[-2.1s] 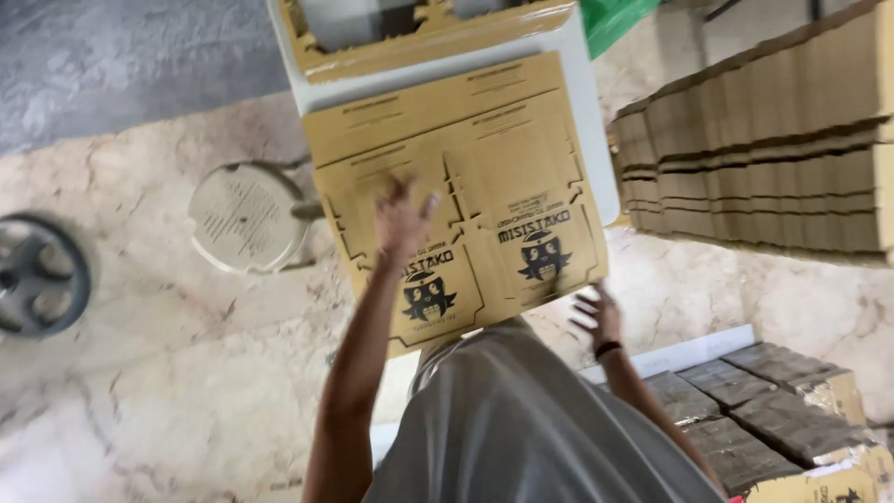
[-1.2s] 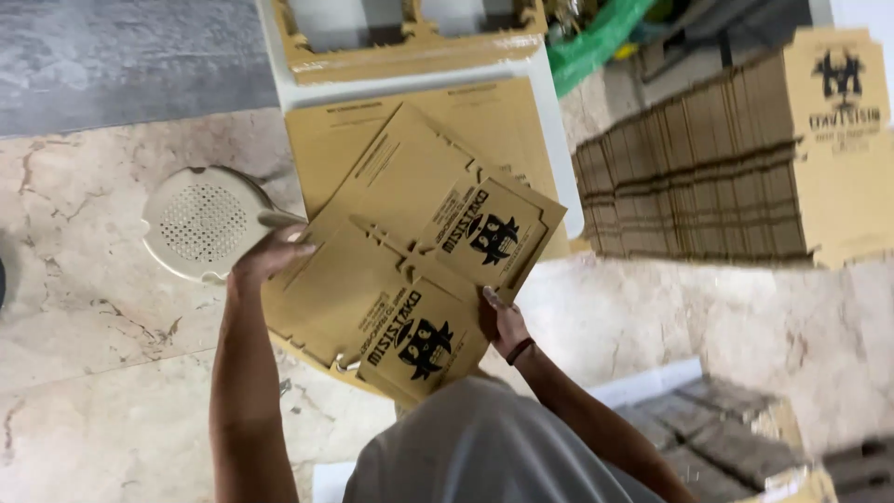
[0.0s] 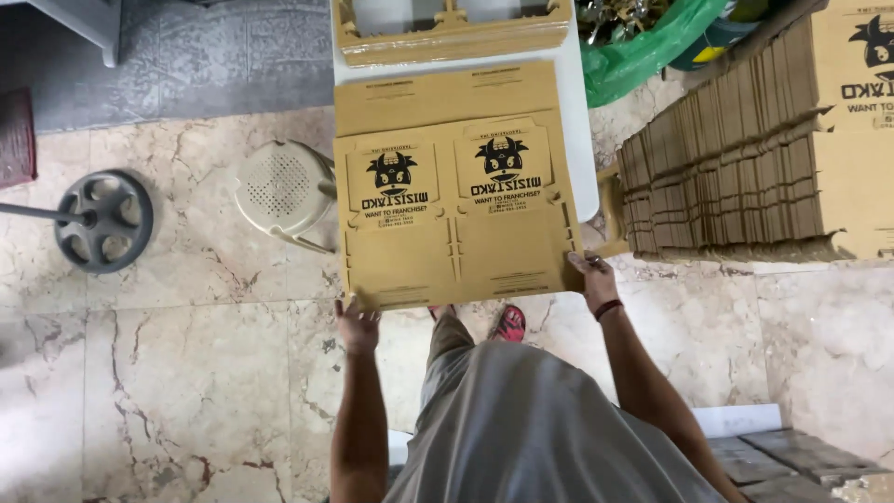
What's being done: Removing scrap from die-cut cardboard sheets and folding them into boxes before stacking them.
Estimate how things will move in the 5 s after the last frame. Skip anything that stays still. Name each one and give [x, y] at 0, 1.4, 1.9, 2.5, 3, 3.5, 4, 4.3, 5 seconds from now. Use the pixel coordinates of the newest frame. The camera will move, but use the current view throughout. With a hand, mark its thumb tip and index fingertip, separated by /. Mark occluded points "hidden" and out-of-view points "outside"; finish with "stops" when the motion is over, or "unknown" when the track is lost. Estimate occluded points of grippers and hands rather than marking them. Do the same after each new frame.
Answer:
printed die-cut cardboard sheets: [455, 212] [443, 184] [438, 177] [445, 176] [443, 172] [444, 168] [445, 156] [450, 158] [448, 162]
left hand: [358, 292]/[346, 291] [206, 197]/[240, 191] [512, 208]/[502, 180] [541, 227]/[532, 171] [546, 238]/[541, 179] [541, 235]/[540, 177] [530, 225]/[544, 172] [539, 232]/[539, 183] [473, 238]/[512, 224]
right hand: [564, 255]/[570, 253] [557, 227]/[570, 240] [559, 240]/[560, 245] [561, 240]/[575, 253] [559, 238]/[558, 236] [562, 233]/[557, 235] [553, 225]/[550, 245] [563, 217]/[557, 240] [487, 236]/[482, 259]

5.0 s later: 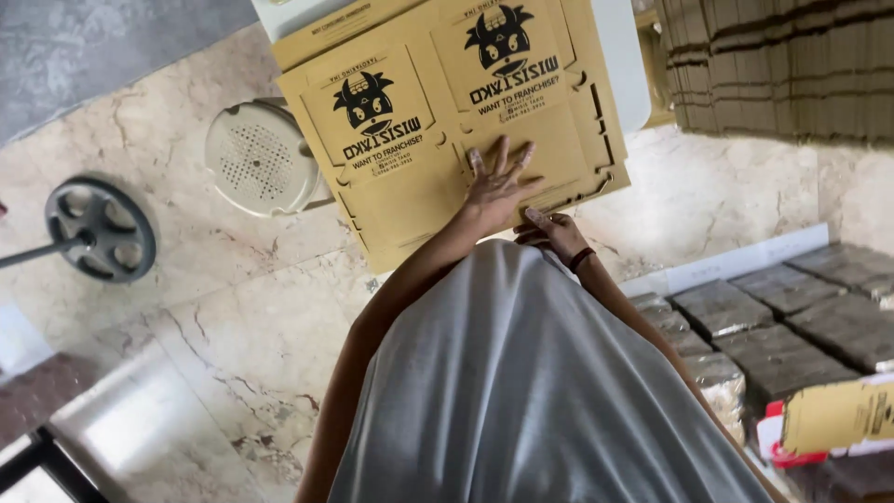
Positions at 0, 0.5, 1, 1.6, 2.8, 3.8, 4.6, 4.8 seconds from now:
left hand: [501, 200]/[542, 174] [503, 190]/[543, 185] [516, 195]/[543, 185] [519, 197]/[539, 189] [489, 188]/[542, 171] [491, 184]/[550, 159] [493, 171]/[547, 162] [493, 171]/[545, 159]
right hand: [521, 208]/[519, 228] [512, 211]/[510, 233] [497, 226]/[496, 233] [488, 225]/[487, 228] [494, 215]/[486, 226] [497, 222]/[499, 232] [495, 216]/[487, 246] [496, 220]/[490, 233]

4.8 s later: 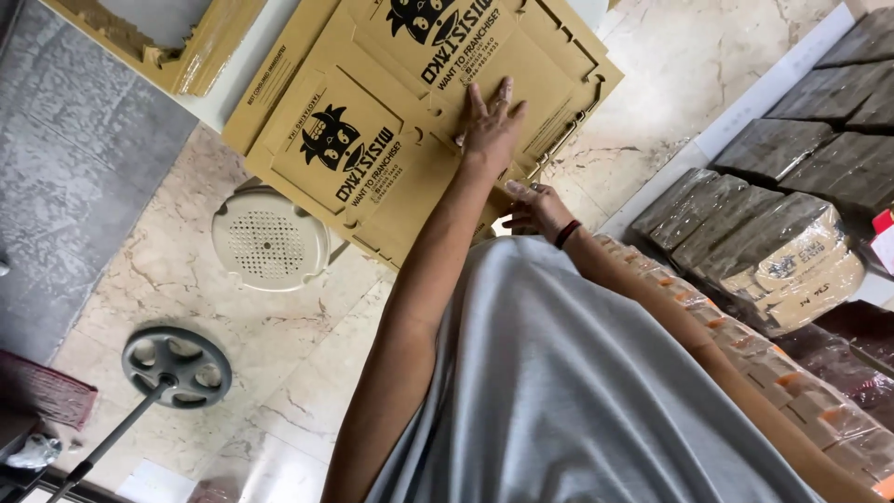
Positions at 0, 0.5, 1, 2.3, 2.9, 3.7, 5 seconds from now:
printed die-cut cardboard sheets: [426, 112] [416, 111] [429, 109] [421, 136] [407, 136] [458, 90] [430, 116]
printed cardboard box blanks: hidden hidden hidden [476, 60] outside outside outside
left hand: [481, 136]/[526, 95] [492, 135]/[508, 101] outside outside outside outside [497, 79]/[452, 72]
right hand: [509, 181]/[508, 196] [607, 53]/[579, 77] [553, 98]/[560, 96] [567, 80]/[577, 91] outside outside outside

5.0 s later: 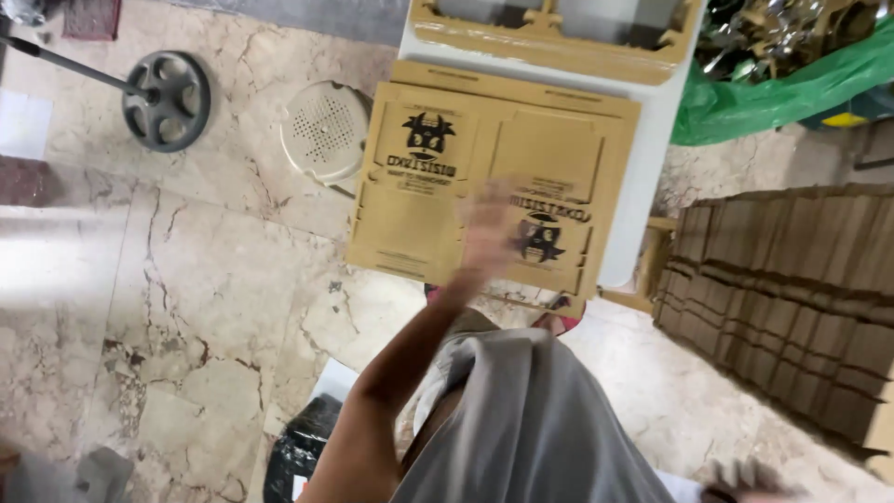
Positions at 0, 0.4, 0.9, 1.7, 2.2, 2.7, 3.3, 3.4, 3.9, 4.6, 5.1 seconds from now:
printed die-cut cardboard sheets: [482, 196] [459, 188] [431, 185] [427, 182] [451, 192] [463, 206] [464, 186] [465, 185] [455, 171] [454, 165] [465, 187]
left hand: [529, 231]/[517, 195] [360, 265]/[358, 247] [356, 262]/[355, 244] [346, 248]/[346, 241] [379, 254]/[366, 233] [484, 262]/[458, 207] [456, 239]/[501, 239] [473, 251]/[497, 265] [484, 254]/[491, 268] [489, 255]/[524, 253] [475, 272]/[473, 211]
right hand: [768, 467]/[738, 453] [493, 285]/[479, 288] [455, 270]/[455, 280] [436, 255]/[445, 262] [469, 264]/[472, 272] [470, 271]/[469, 275] [481, 278]/[479, 276] [482, 279]/[487, 274] [478, 277]/[491, 277] [481, 276]/[487, 280] [479, 267]/[477, 280]

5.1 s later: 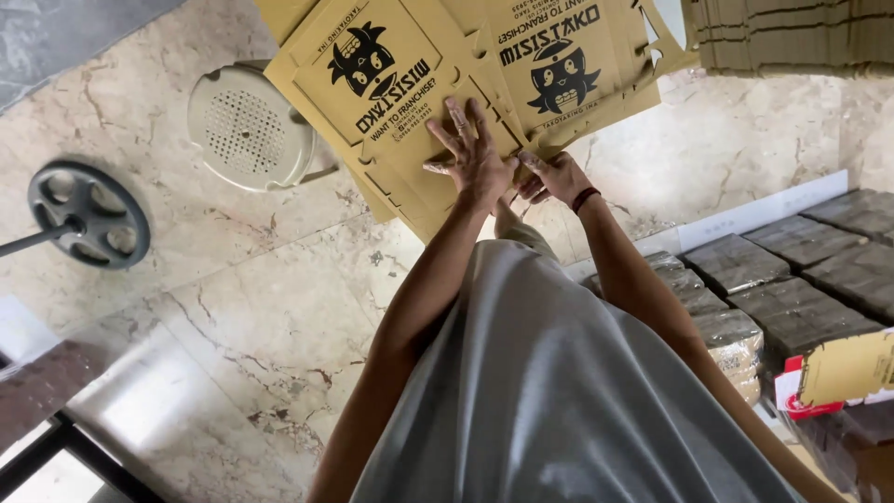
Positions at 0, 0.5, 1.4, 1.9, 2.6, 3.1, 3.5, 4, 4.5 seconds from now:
printed die-cut cardboard sheets: [468, 87] [475, 79] [479, 73] [465, 85] [450, 110] [436, 118] stops
left hand: [517, 162]/[471, 101] [507, 162]/[472, 100] [501, 172]/[473, 109] [475, 167]/[511, 160] [439, 180]/[496, 172] [446, 207]/[488, 194] [422, 187]/[483, 174] [435, 188]/[489, 168] [443, 208]/[492, 179]
right hand: [518, 155]/[521, 167] [515, 153]/[519, 168] [514, 152]/[515, 176] [496, 177]/[504, 199] [461, 215]/[465, 225] [451, 219]/[454, 241] [430, 238]/[428, 245] [436, 230]/[425, 241] [446, 220]/[429, 233]

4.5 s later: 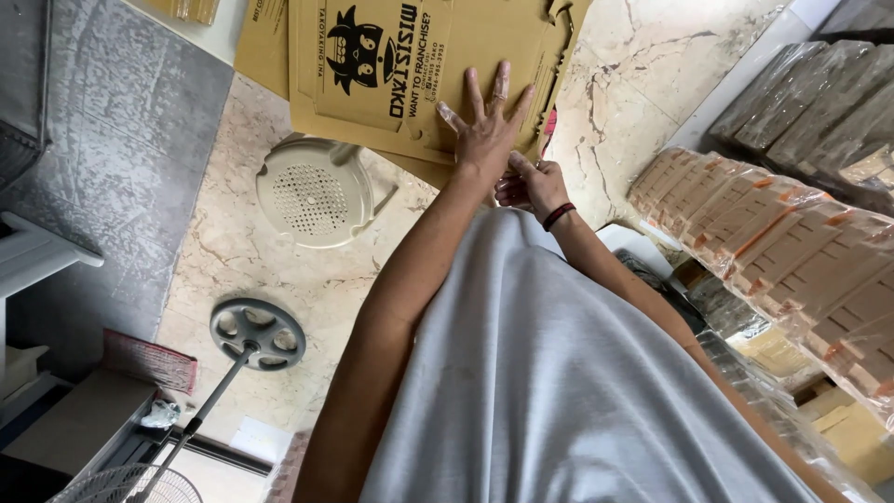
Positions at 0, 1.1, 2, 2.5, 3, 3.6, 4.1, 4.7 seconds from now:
printed die-cut cardboard sheets: [436, 70] [433, 74] [427, 69] [434, 71] outside outside outside outside
left hand: [501, 148]/[532, 85] [481, 129]/[537, 96] [482, 135]/[538, 97] [465, 130]/[521, 97] [478, 120]/[498, 82] [433, 157]/[394, 160] [393, 146]/[375, 176] [391, 139]/[377, 138]
right hand: [510, 155]/[502, 179] [509, 163]/[524, 180] [506, 166]/[509, 194] [504, 158]/[509, 173] [555, 178]/[555, 173] outside outside outside

